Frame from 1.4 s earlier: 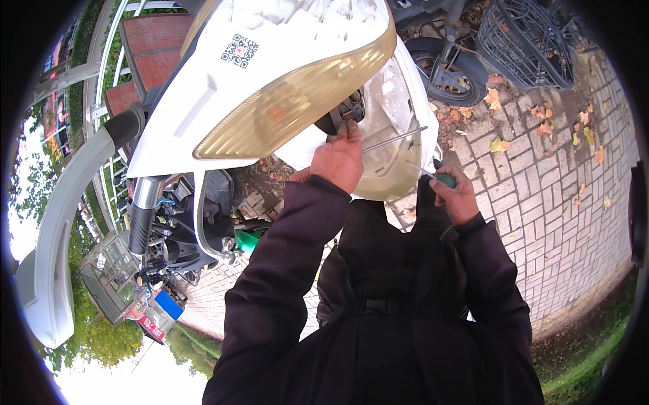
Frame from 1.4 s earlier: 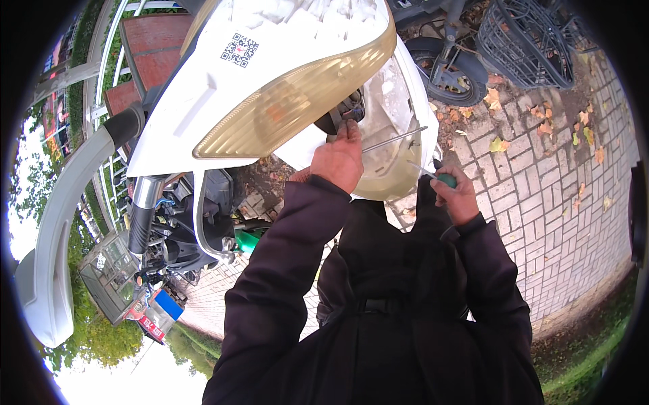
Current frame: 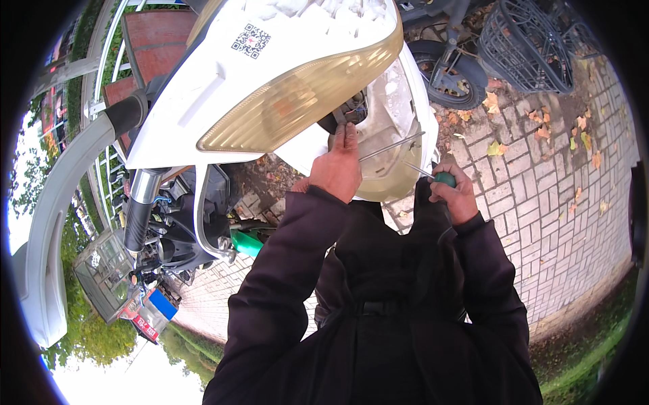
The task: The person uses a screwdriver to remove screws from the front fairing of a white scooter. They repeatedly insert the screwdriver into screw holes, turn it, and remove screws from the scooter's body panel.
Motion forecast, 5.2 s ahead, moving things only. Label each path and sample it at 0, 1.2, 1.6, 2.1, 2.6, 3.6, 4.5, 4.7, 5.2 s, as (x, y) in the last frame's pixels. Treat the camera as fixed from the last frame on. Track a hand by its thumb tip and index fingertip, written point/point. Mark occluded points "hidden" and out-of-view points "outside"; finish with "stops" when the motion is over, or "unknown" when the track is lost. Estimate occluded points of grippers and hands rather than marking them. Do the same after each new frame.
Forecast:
green-handled screwdriver: (434, 176) (346, 209) (334, 240) (362, 214) (368, 199) (384, 204) stops
long red-and-black-handled screwdriver: (367, 156) (318, 209) (313, 241) (347, 200) (354, 183) (355, 205) stops
left hand: (351, 164)/(348, 128) (330, 203)/(350, 196) (321, 232)/(339, 227) (356, 198)/(363, 202) (358, 182)/(359, 177) (362, 192)/(380, 190) stops
right hand: (433, 181)/(435, 173) (362, 188)/(359, 164) (363, 135)/(356, 120) (373, 124)/(366, 122) (373, 120)/(368, 122) (333, 124)/(323, 114) (339, 125)/(327, 114) (337, 123)/(324, 112) (339, 126)/(328, 118)

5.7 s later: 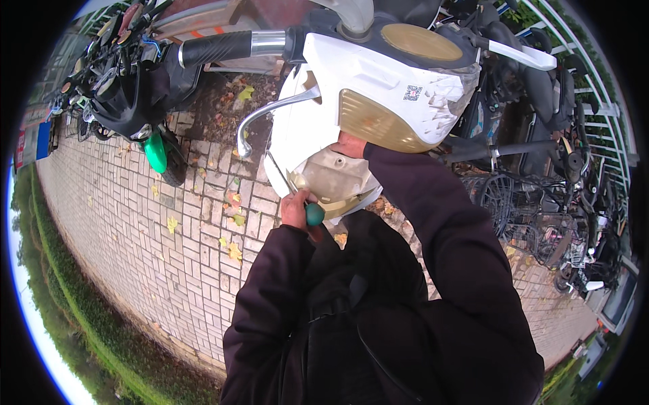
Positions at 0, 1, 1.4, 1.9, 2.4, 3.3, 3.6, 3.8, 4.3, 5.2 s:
green-handled screwdriver: (309, 208) (311, 205) (309, 202) (312, 202) (313, 202) (312, 203) (311, 203) (312, 204) (309, 207) (292, 226)
long red-and-black-handled screwdriver: (292, 192) (292, 191) (292, 190) (297, 188) (299, 188) (298, 189) (298, 187) (298, 188) (295, 194) (290, 214)
left hand: (304, 191)/(312, 201) (307, 188)/(315, 197) (304, 187)/(312, 195) (308, 188)/(315, 196) (308, 187)/(316, 196) (308, 187)/(315, 196) (309, 188)/(315, 197) (310, 188)/(316, 198) (303, 189)/(312, 200) (295, 213)/(293, 208)
right hand: (329, 140)/(326, 130) (326, 137)/(326, 127) (347, 169)/(346, 150) (349, 177)/(346, 160) (350, 178)/(347, 161) (328, 148)/(332, 137) (328, 147)/(332, 136) (328, 145)/(332, 135) (355, 161)/(358, 155) (348, 203)/(338, 201)

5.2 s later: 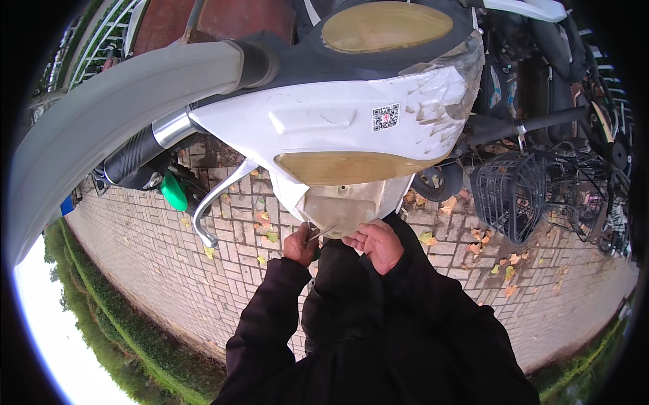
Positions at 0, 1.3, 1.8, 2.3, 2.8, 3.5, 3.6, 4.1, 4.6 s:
green-handled screwdriver: (314, 250) (359, 230) (369, 253) (371, 254) (363, 242) (364, 258) (365, 257) stops
long red-and-black-handled screwdriver: (310, 239) (286, 257) (321, 236) (389, 222) (394, 211) stops
left hand: (315, 237)/(312, 232) (278, 243)/(301, 251) (320, 219)/(341, 238) (318, 228)/(323, 225) (315, 221)/(320, 211) (310, 187)/(331, 182) unknown
right hand: (364, 224)/(354, 223) (359, 237)/(356, 235) (361, 267)/(357, 248) (364, 247)/(367, 244) (367, 229)/(361, 227) (370, 244)/(360, 242) (371, 245)/(362, 242) (368, 240)/(359, 238) (370, 237)/(363, 239)

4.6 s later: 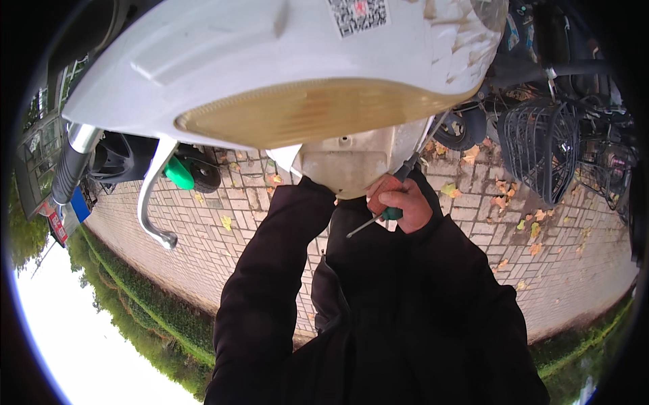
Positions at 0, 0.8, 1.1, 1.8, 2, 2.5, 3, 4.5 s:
green-handled screwdriver: (380, 217) (384, 213) (384, 211) (385, 210) (384, 201) (382, 237) (479, 247) (570, 285)
long red-and-black-handled screwdriver: (410, 166) (410, 164) (410, 161) (411, 162) (413, 161) (375, 218) (315, 207) (576, 281)
right hand: (385, 198)/(377, 201) (390, 189)/(378, 190) (387, 188)/(378, 188) (389, 186)/(379, 187) (387, 175)/(379, 177) (371, 244)/(378, 236) (488, 239)/(485, 238) (461, 326)/(458, 326)

